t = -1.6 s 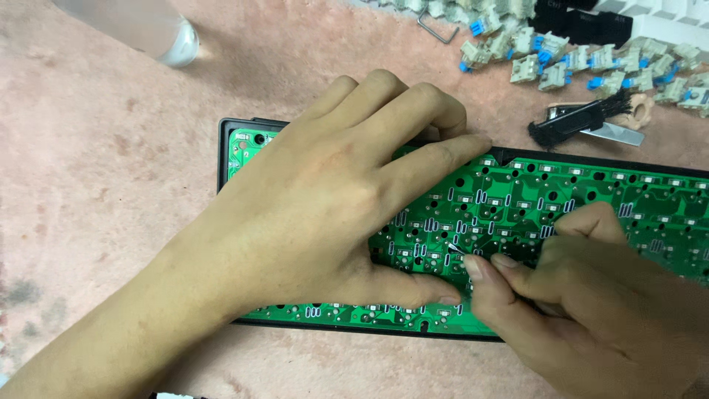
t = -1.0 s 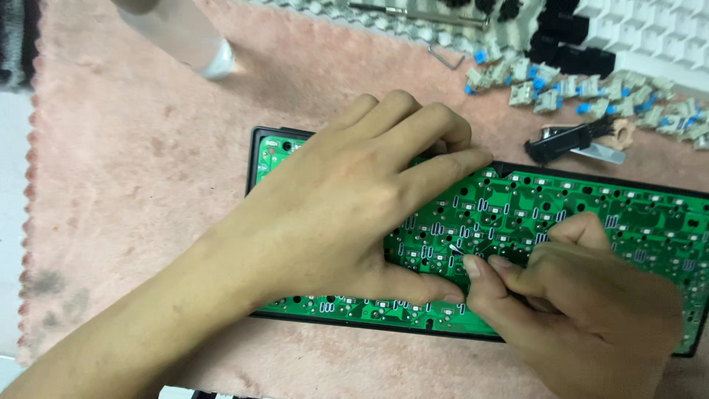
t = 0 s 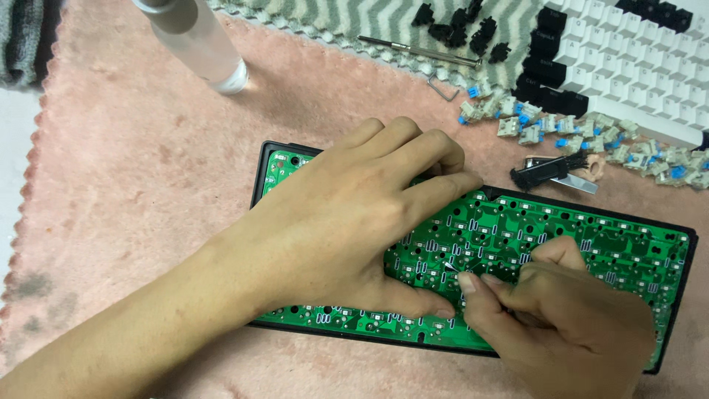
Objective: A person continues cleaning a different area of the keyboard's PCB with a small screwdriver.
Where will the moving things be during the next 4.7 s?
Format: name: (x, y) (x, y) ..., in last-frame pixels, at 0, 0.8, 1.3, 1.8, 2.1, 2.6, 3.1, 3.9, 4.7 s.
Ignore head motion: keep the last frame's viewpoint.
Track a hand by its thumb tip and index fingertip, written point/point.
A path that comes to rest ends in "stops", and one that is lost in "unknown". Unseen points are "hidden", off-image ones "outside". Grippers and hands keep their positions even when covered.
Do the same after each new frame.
green keyboard PCB in black frame: (468, 260) (467, 259) (468, 260) (468, 259) (469, 260) (468, 259) (469, 260) (493, 270) (514, 293)
small silver screwdriver: (456, 272) (455, 272) (455, 271) (454, 270) (453, 270) (454, 270) (454, 271) hidden outside
left hand: (452, 320)/(476, 184) (452, 318)/(472, 181) (453, 319)/(473, 184) (452, 321)/(472, 183) (452, 321)/(473, 184) (454, 319)/(471, 181) (457, 321)/(475, 183) (467, 325)/(491, 181) (395, 376)/(477, 234)
right hand: (467, 279)/(501, 330) (462, 272)/(494, 316) (460, 272)/(496, 319) (463, 268)/(493, 317) (458, 269)/(494, 316) (461, 272)/(501, 329) (462, 277)/(500, 323) (520, 263)/(552, 310) (695, 302)/outside

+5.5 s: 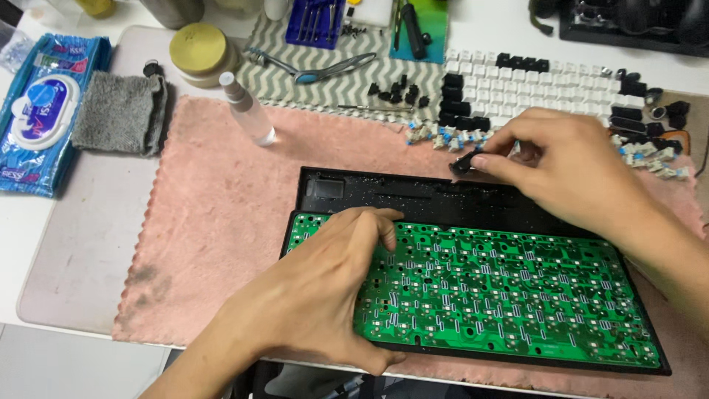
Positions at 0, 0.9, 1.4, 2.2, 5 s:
green keyboard PCB in black frame: (463, 289) (447, 280) (442, 279) (444, 278) (413, 241)
small black brush: (472, 162) hidden hidden hidden (496, 183)
left hand: (389, 368)/(384, 255) (385, 359)/(383, 248) (389, 352)/(382, 245) (399, 352)/(382, 243) (372, 308)/(374, 195)
right hand: (477, 164)/(484, 157) (433, 243)/(420, 233) (427, 256)/(414, 242) (437, 250)/(419, 253) (600, 264)/(592, 252)

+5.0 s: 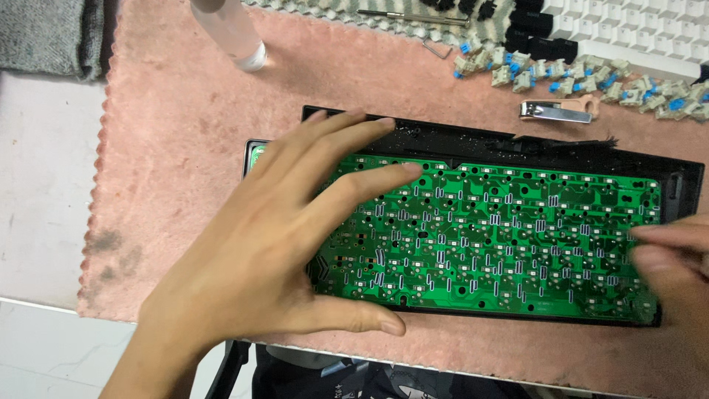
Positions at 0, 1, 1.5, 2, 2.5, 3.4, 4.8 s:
green keyboard PCB in black frame: (454, 235) (444, 237) (445, 229) stops
small silver screwdriver: hidden (566, 188) (537, 237) (525, 261) (519, 294) (514, 295) (496, 279)
left hand: (400, 334)/(411, 171) (478, 300)/(490, 311) (455, 335)/(445, 297) (436, 305)/(436, 274) (431, 284)/(441, 271) (431, 295)/(442, 274) (434, 309)/(442, 254)
right hand: (646, 251)/(638, 235) (519, 195)/(498, 188) (479, 226)/(511, 229) (470, 250)/(491, 245) (455, 266)/(521, 272) (471, 271)/(482, 308) (447, 256)/(488, 278)

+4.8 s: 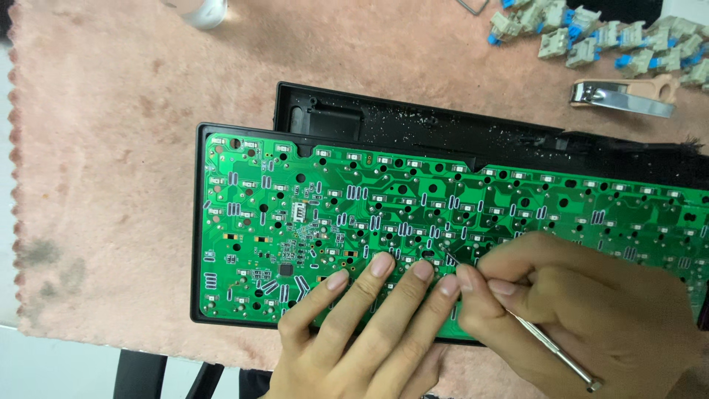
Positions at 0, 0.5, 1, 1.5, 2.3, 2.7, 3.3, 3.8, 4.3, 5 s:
right hand: (461, 283)/(513, 324) (463, 286)/(509, 327) (466, 280)/(519, 323) (454, 267)/(520, 323) (456, 264)/(530, 326) (463, 271)/(528, 326) (464, 276)/(519, 319) (459, 269)/(520, 325) stops

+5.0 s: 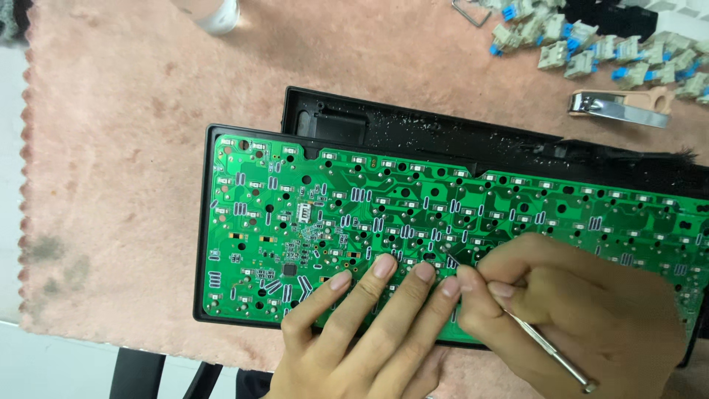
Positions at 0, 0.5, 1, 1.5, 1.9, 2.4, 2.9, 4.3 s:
small silver screwdriver: (522, 324) (518, 322) (521, 321) (525, 324) (554, 310) (521, 279) (521, 277) (515, 277)
left hand: (442, 364)/(455, 280) (432, 363)/(457, 281) (431, 357)/(457, 282) (446, 367)/(457, 280) (448, 369)/(458, 283) (428, 334)/(454, 282) (430, 326)/(456, 278) (424, 324)/(452, 282)
right hand: (462, 273)/(522, 325) (463, 280)/(504, 330) (471, 286)/(517, 331) (469, 278)/(520, 323) (481, 276)/(526, 318) (449, 255)/(525, 289) (446, 256)/(528, 291) (447, 259)/(518, 292)

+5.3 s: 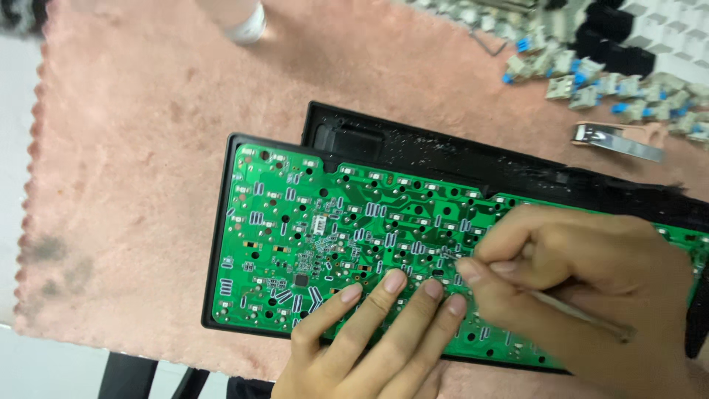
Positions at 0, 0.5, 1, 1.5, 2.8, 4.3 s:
small silver screwdriver: (541, 296) (590, 307) (561, 304) stops
left hand: (436, 347)/(463, 297) (463, 371)/(474, 300) (463, 370)/(470, 296) (463, 367)/(472, 296) (465, 369)/(472, 296) (459, 363)/(468, 293)
right hand: (464, 268)/(536, 310) (506, 279)/(569, 307) (490, 271)/(582, 309) (487, 274)/(573, 313) (494, 275)/(574, 318) (497, 271)/(583, 313)

